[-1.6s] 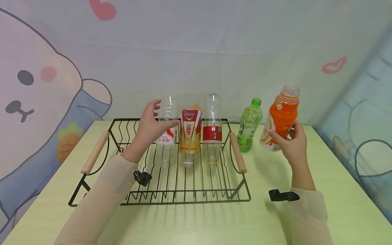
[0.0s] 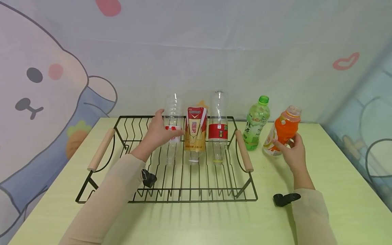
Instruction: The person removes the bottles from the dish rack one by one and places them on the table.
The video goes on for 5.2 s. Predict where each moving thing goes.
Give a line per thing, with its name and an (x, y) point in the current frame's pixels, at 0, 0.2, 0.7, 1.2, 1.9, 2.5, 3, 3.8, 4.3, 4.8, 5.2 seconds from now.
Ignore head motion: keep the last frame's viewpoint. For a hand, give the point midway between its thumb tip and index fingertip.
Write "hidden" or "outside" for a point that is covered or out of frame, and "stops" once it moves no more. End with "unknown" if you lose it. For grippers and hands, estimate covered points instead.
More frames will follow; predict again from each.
clear water bottle with white and red label: (173, 129) (173, 129) (173, 129) (173, 130) (174, 130) (172, 123) (174, 120) (177, 116) (189, 117) (195, 120) (198, 127)
left hand: (173, 119) (173, 120) (172, 121) (173, 123) (173, 124) (171, 119) (174, 116) (178, 115) (190, 117) (196, 122) (201, 128)
right hand: (275, 133) (275, 134) (276, 136) (275, 136) (274, 136) (277, 135) (289, 131) (309, 115) (300, 106) (282, 107) (267, 113)

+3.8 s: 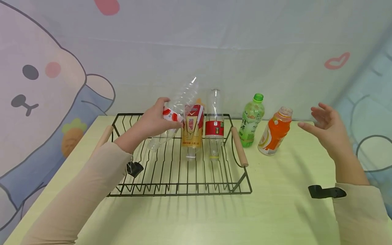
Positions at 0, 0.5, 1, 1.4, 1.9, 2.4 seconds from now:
clear water bottle with white and red label: (175, 114) (187, 114) (192, 117) (195, 124) (202, 129) (205, 133)
left hand: (176, 112) (187, 115) (194, 119) (198, 125) (203, 129) (207, 133)
right hand: (301, 113) (293, 104) (276, 105) (261, 111) (251, 115) (241, 120)

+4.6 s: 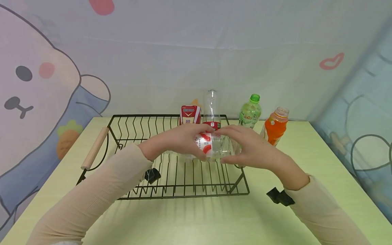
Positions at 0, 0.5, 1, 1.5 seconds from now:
clear water bottle with white and red label: (206, 145) (208, 145) (209, 143) (215, 138)
left hand: (209, 144) (210, 145) (211, 142) (208, 136)
right hand: (215, 146) (215, 146) (219, 144) (225, 140)

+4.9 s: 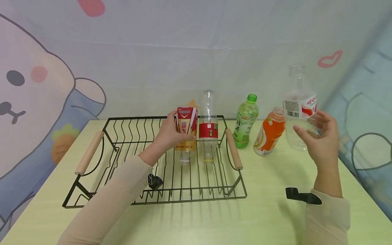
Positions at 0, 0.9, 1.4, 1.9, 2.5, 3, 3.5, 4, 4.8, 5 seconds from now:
clear water bottle with white and red label: (300, 109) (304, 115) (307, 119) (301, 124) (300, 127) (297, 129) stops
left hand: (185, 123) (184, 125) (184, 126) (185, 128) stops
right hand: (297, 119) (302, 123) (300, 126) (296, 129) (293, 133) (291, 134) (291, 135) (290, 135) (292, 134) (294, 134)

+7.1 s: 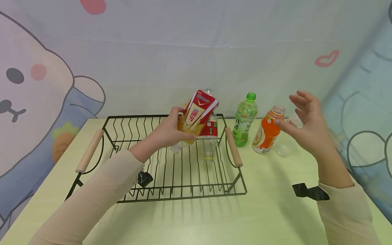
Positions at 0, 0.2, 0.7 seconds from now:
bottle with gold and red label: (194, 120) (196, 121) (202, 125)
left hand: (190, 123) (192, 123) (196, 128)
right hand: (280, 108) (272, 107) (253, 110)

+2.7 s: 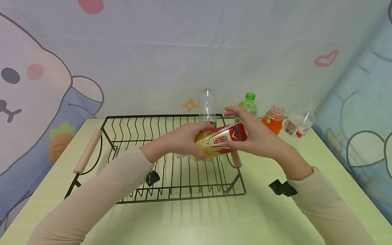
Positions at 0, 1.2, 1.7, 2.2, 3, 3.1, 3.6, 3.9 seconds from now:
bottle with gold and red label: (216, 142) (213, 144) (213, 145) (212, 145) (215, 144) (216, 143) (232, 134) (241, 130)
left hand: (210, 143) (210, 144) (210, 145) (211, 145) (213, 142) (213, 140) (210, 133) (209, 131)
right hand: (221, 126) (214, 139) (214, 145) (214, 146) (218, 146) (218, 145) (233, 137) (240, 134)

